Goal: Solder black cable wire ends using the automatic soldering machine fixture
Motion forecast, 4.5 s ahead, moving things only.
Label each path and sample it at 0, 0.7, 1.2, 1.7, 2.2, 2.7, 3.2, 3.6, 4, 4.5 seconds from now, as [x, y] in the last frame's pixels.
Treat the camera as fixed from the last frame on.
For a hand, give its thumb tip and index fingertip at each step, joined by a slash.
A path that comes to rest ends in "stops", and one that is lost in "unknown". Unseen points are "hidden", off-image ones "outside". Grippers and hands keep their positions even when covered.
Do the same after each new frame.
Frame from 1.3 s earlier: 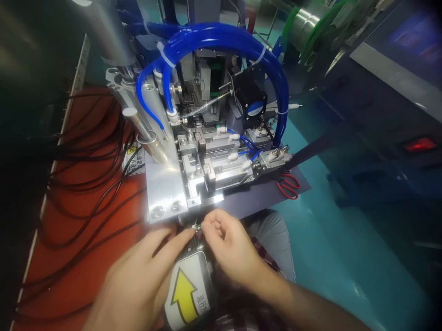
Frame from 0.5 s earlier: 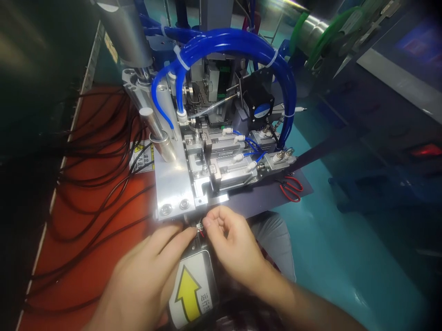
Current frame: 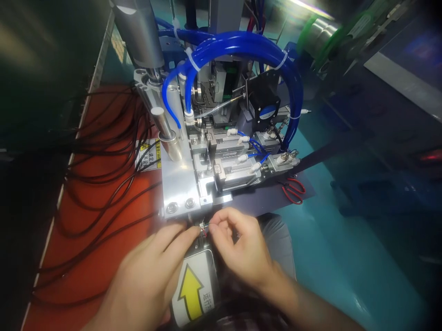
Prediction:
right hand: [214, 228]/[213, 235] [206, 227]/[206, 235] [215, 218]/[212, 224] [210, 224]/[210, 232] stops

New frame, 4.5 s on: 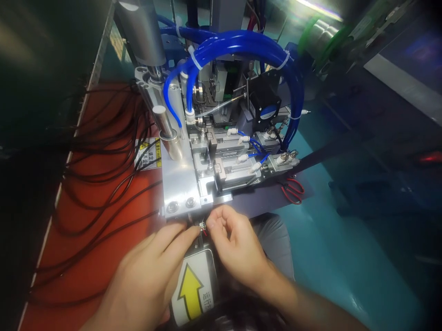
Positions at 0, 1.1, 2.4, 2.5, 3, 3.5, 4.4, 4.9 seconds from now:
black cable with stripped wire ends: [73, 303] [72, 302] [68, 299] [68, 302] [67, 304] [63, 310] [65, 305] [62, 314]
right hand: [209, 222]/[210, 231] [210, 234]/[209, 244] [206, 220]/[210, 230] [207, 218]/[212, 230] [205, 218]/[210, 231] [204, 219]/[210, 231] [211, 218]/[213, 232] [209, 219]/[213, 235]

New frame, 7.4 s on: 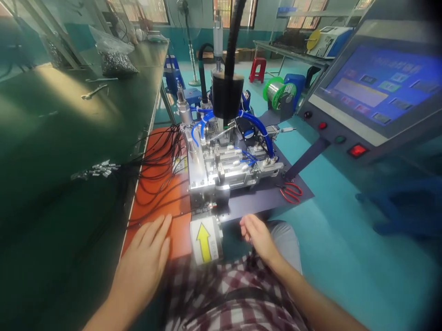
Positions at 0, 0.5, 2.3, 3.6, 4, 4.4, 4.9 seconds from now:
black cable with stripped wire ends: [176, 216] [177, 217] [159, 206] stops
black cable with stripped wire ends: hidden hidden hidden [132, 246] [142, 240] [146, 243] [148, 218]
left hand: [169, 241]/[170, 218] [176, 238]/[175, 222] [144, 244]/[142, 230] [138, 289]/[154, 275] unknown
right hand: [243, 215]/[241, 227] [255, 248]/[255, 256] unknown

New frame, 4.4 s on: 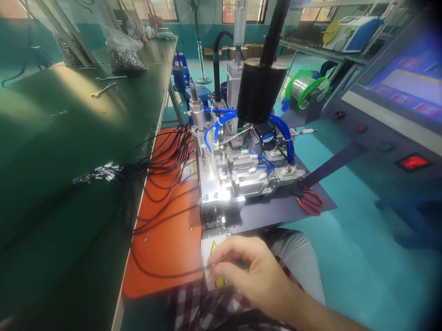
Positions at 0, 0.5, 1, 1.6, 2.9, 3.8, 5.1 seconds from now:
black cable with stripped wire ends: [152, 274] [155, 239] [151, 244] [151, 241] [151, 243] [150, 239] [151, 238]
right hand: [214, 268]/[208, 269] [235, 226]/[234, 224] [223, 233]/[224, 238] [225, 234]/[226, 241] [222, 235]/[227, 239] [219, 243]/[220, 253] [222, 232]/[221, 240]

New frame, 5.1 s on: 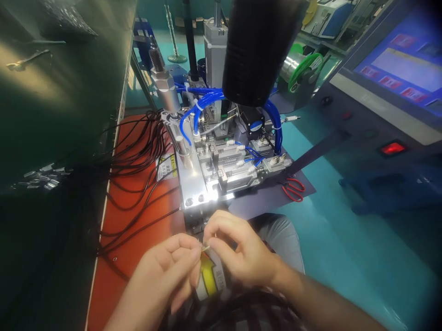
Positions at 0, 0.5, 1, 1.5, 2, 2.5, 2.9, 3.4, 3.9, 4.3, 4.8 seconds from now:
black cable with stripped wire ends: [114, 270] [120, 264] [131, 255] [129, 258] [130, 256] [129, 260] [124, 264] [122, 271] [120, 270] [123, 269] [125, 267]
left hand: [200, 244]/[200, 263] [208, 233]/[202, 250] [214, 221]/[208, 241] [211, 226]/[203, 245] [205, 228]/[201, 243] [213, 236]/[203, 249] [213, 228]/[204, 247] [205, 237]/[209, 238] [189, 244]/[207, 224] [190, 238]/[210, 222] [190, 239]/[210, 223]
right hand: [211, 241]/[210, 252] [212, 241]/[212, 244] [216, 230]/[219, 234] [215, 233]/[216, 237] [211, 231]/[215, 237] [215, 234]/[217, 239] [215, 228]/[219, 238] [218, 221]/[225, 230] [215, 216]/[221, 225] stops

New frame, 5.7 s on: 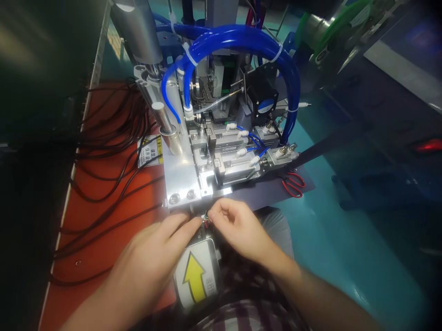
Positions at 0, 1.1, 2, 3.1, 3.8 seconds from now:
left hand: [176, 238]/[199, 221] [179, 235]/[201, 220] [176, 237]/[202, 217] [176, 238]/[203, 222] [174, 249]/[198, 223]

